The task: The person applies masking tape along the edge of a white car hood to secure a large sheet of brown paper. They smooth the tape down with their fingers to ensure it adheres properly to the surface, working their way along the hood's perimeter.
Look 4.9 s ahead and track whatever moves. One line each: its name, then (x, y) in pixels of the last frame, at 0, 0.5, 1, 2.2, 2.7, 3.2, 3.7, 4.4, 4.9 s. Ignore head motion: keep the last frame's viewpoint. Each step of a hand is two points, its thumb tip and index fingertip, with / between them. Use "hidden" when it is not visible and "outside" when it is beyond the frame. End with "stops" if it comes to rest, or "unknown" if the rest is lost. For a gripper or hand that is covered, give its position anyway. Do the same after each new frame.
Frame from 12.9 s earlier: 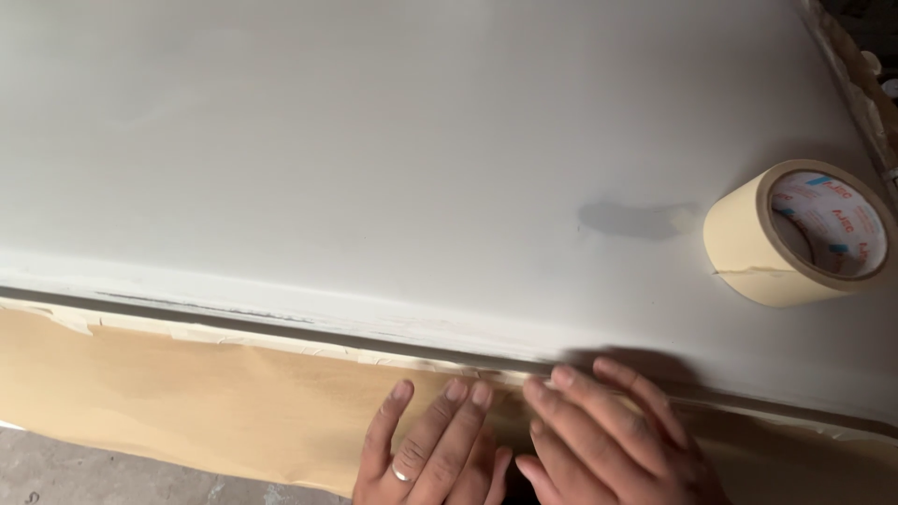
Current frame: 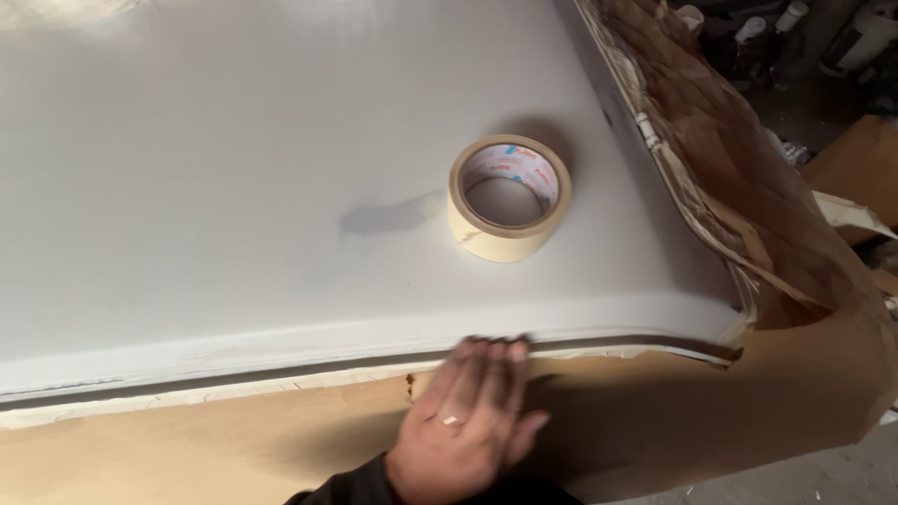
left hand: (542, 409)/(521, 345) (488, 415)/(462, 358) (492, 422)/(471, 365) (492, 410)/(478, 364) (296, 419)/(278, 396) (116, 454)/(111, 432) (172, 464)/(140, 424) (65, 503)/(35, 458) outside

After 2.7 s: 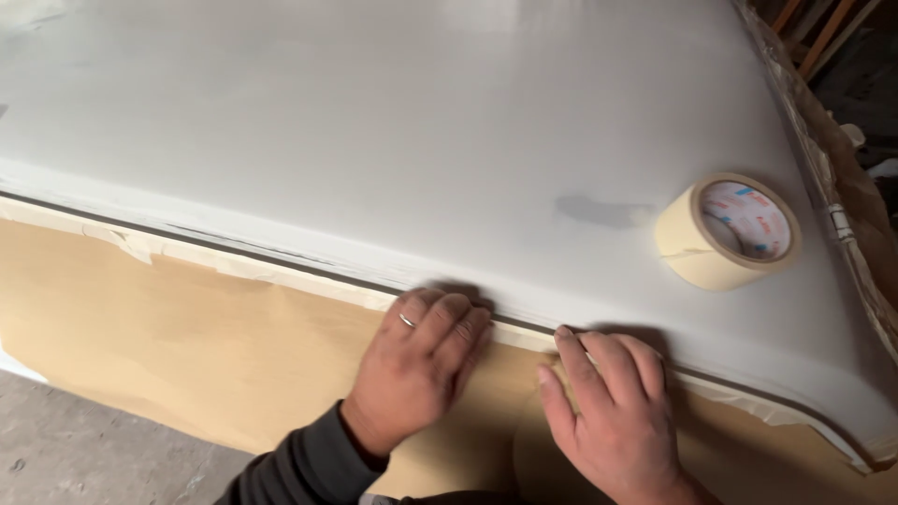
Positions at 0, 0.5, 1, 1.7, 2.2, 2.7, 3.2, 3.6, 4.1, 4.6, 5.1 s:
left hand: (481, 336)/(482, 309) (321, 306)/(333, 285) (344, 336)/(343, 290) (254, 331)/(257, 283) (166, 303)/(166, 253) (211, 285)/(214, 263) (209, 309)/(194, 263) (111, 273)/(107, 237) (97, 296)/(85, 243) outside outside
right hand: (545, 368)/(560, 334) (412, 328)/(398, 299) (369, 346)/(368, 304) (307, 331)/(304, 294) (292, 325)/(287, 287) (264, 306)/(257, 270) (252, 333)/(248, 288) (216, 315)/(208, 267) (171, 310)/(150, 263) (52, 275)/(24, 225) outside

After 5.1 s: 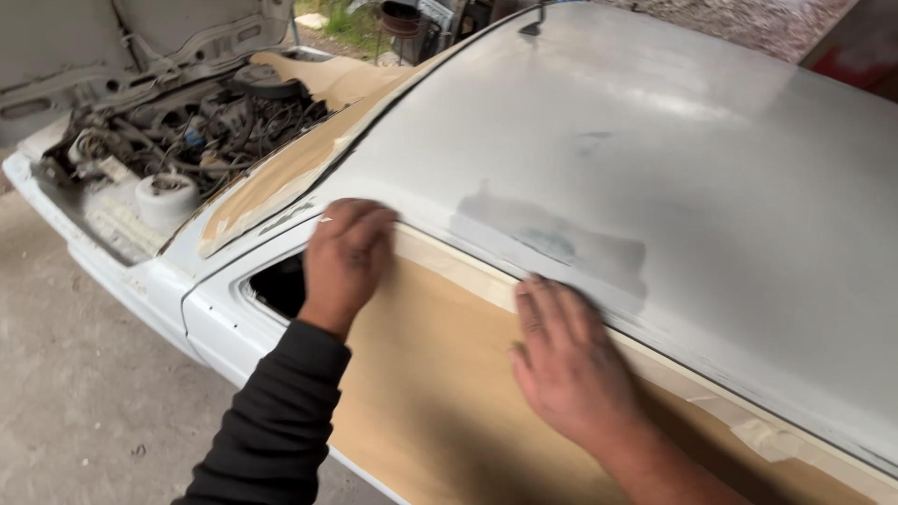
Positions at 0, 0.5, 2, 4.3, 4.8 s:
left hand: (387, 225)/(392, 217) (573, 387)/(564, 332) outside outside outside
right hand: (512, 351)/(526, 289) (676, 450)/(709, 397) outside outside unknown

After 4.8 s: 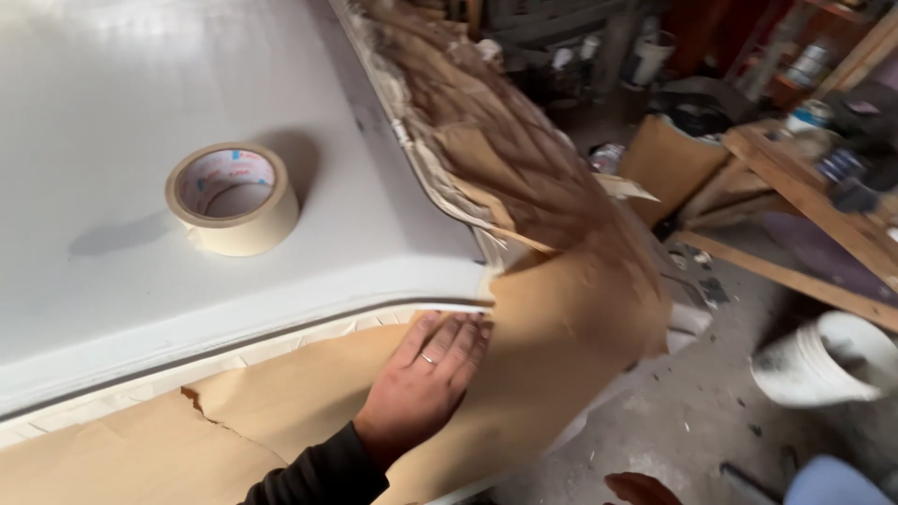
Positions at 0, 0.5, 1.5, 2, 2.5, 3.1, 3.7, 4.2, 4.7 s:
roll of cream masking tape: (232, 198) (232, 198) (462, 409) (486, 436) (460, 414) (428, 388) (278, 211) stops
short strip of cream masking tape: hidden hidden hidden hidden (392, 460) outside (350, 483) (452, 377) (448, 353)
left hand: (463, 371)/(482, 325) (467, 357)/(474, 320) (421, 442)/(398, 383) (451, 470)/(435, 423) (357, 480)/(346, 483) outside (359, 472)/(293, 486) (425, 373)/(422, 363) (430, 346)/(403, 348)

